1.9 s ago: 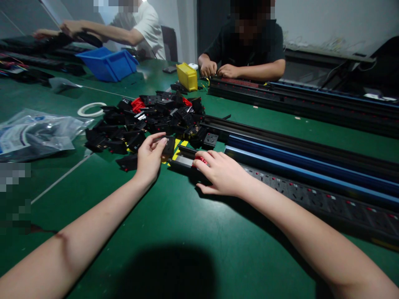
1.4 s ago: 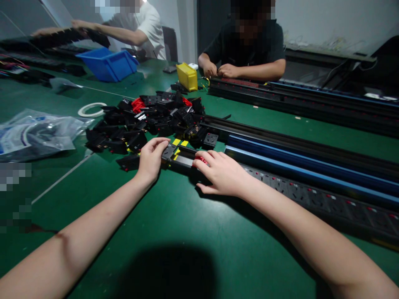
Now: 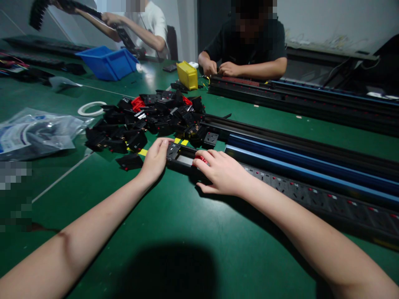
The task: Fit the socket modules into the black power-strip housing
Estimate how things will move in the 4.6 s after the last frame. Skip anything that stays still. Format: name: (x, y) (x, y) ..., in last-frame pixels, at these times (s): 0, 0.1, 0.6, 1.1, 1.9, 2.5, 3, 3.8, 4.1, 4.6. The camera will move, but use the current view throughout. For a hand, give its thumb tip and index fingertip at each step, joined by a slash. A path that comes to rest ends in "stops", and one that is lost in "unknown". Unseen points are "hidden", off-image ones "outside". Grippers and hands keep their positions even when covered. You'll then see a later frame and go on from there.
black socket module: (173, 152) (173, 152) (174, 152) (181, 155) (182, 154) (187, 156) stops
left hand: (166, 139)/(173, 142) (168, 141)/(176, 142) (173, 143)/(177, 140) (178, 149)/(181, 142) (179, 151)/(169, 156) (185, 154)/(179, 160) (183, 154)/(185, 150) (186, 158)/(177, 148) (187, 158)/(175, 151) (188, 159)/(175, 154)
right hand: (198, 184)/(195, 167) (198, 184)/(195, 166) (198, 183)/(195, 167) (198, 183)/(195, 166) (198, 182)/(195, 165) (200, 174)/(195, 153) (201, 173)/(196, 155) (200, 173)/(196, 152) stops

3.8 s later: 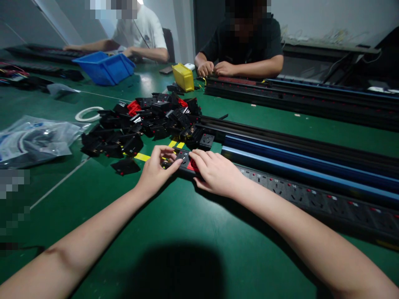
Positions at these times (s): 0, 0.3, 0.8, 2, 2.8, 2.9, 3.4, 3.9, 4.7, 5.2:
black socket module: (126, 167) (126, 167) (126, 167) (126, 167) (126, 167) (126, 167) (126, 167) (126, 167) (130, 162) (136, 160)
left hand: (181, 161)/(172, 151) (182, 162)/(170, 155) (183, 162)/(170, 157) (174, 155)/(172, 153) (174, 155)/(173, 154) (175, 154)/(173, 154) (172, 155)/(175, 156) stops
right hand: (196, 176)/(191, 155) (195, 176)/(190, 154) (195, 176)/(190, 154) (197, 186)/(181, 159) (192, 181)/(192, 168) (192, 181)/(192, 169) (192, 182)/(196, 174) stops

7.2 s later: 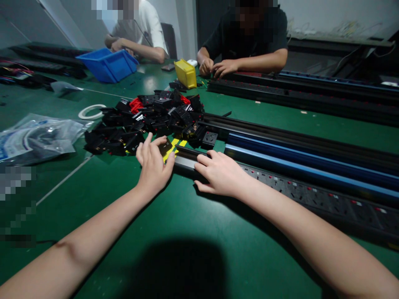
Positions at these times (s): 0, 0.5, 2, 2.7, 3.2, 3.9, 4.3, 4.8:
black socket module: (163, 149) (160, 146) (166, 151) (166, 152) (172, 153) (173, 154) stops
left hand: (173, 155)/(167, 141) (165, 149)/(158, 140) (161, 144)/(167, 139) (161, 142)/(168, 140) (167, 145)/(173, 143) (172, 149)/(174, 140) (173, 150)/(175, 140) (174, 151)/(169, 148)
right hand: (196, 182)/(199, 172) (196, 182)/(199, 172) (196, 182)/(199, 172) (195, 182)/(199, 172) (196, 182)/(199, 171) (198, 175)/(197, 159) (198, 174)/(204, 156) (198, 175)/(203, 155)

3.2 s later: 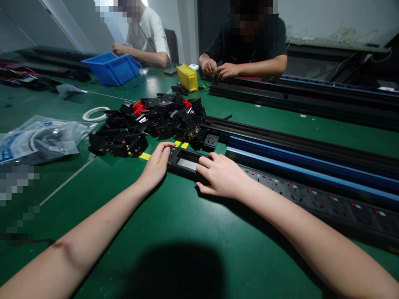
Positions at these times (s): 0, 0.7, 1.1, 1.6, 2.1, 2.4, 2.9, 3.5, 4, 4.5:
black socket module: (174, 155) (176, 156) (176, 155) (178, 156) (182, 158) (190, 161) (196, 162) (197, 166) hidden hidden
left hand: (169, 147)/(175, 145) (174, 151)/(176, 142) (175, 152)/(177, 143) (176, 153)/(171, 150) (182, 156)/(173, 155) (184, 158)/(182, 158) (185, 158)/(187, 160) (184, 157)/(186, 158) (171, 147)/(173, 150) (172, 148)/(174, 150)
right hand: (197, 184)/(201, 173) (200, 176)/(199, 161) (200, 176)/(205, 159) (200, 176)/(205, 158) (200, 177)/(205, 158) (200, 176)/(203, 149) (203, 176)/(193, 148) (200, 177)/(188, 150) (199, 177)/(186, 156) (199, 175)/(192, 164)

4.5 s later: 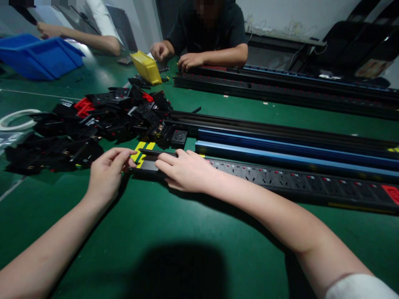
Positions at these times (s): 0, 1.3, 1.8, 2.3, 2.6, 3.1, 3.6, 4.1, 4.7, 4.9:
pile of black and red socket modules: (95, 126) hidden (114, 128) (114, 130) (112, 131) (114, 133) (116, 132) (111, 129) (110, 127) (104, 130)
right hand: (167, 176)/(158, 166) (168, 179)/(170, 173) stops

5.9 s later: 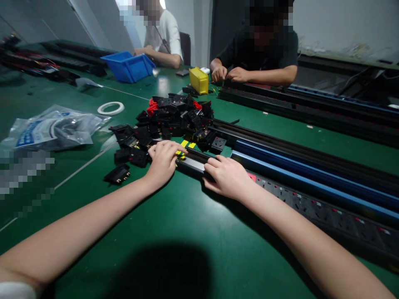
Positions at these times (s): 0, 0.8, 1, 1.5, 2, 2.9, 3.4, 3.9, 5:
black socket module: hidden hidden (165, 150) (163, 148) (173, 153) (178, 154) (177, 151) (177, 153) (186, 156)
left hand: (175, 155)/(185, 153) (172, 152)/(178, 150) (167, 150)/(172, 145) (169, 150)/(168, 142) (175, 155)/(180, 144) (181, 151)/(178, 146) (177, 147)/(167, 147) (178, 146)/(181, 143) (188, 150)/(188, 143)
right hand: (205, 177)/(208, 175) (205, 177)/(209, 175) (204, 177)/(209, 175) (205, 178)/(208, 174) (205, 178)/(208, 174) (204, 178)/(207, 173) (204, 178)/(207, 173) (204, 178)/(207, 174) (204, 176)/(206, 154)

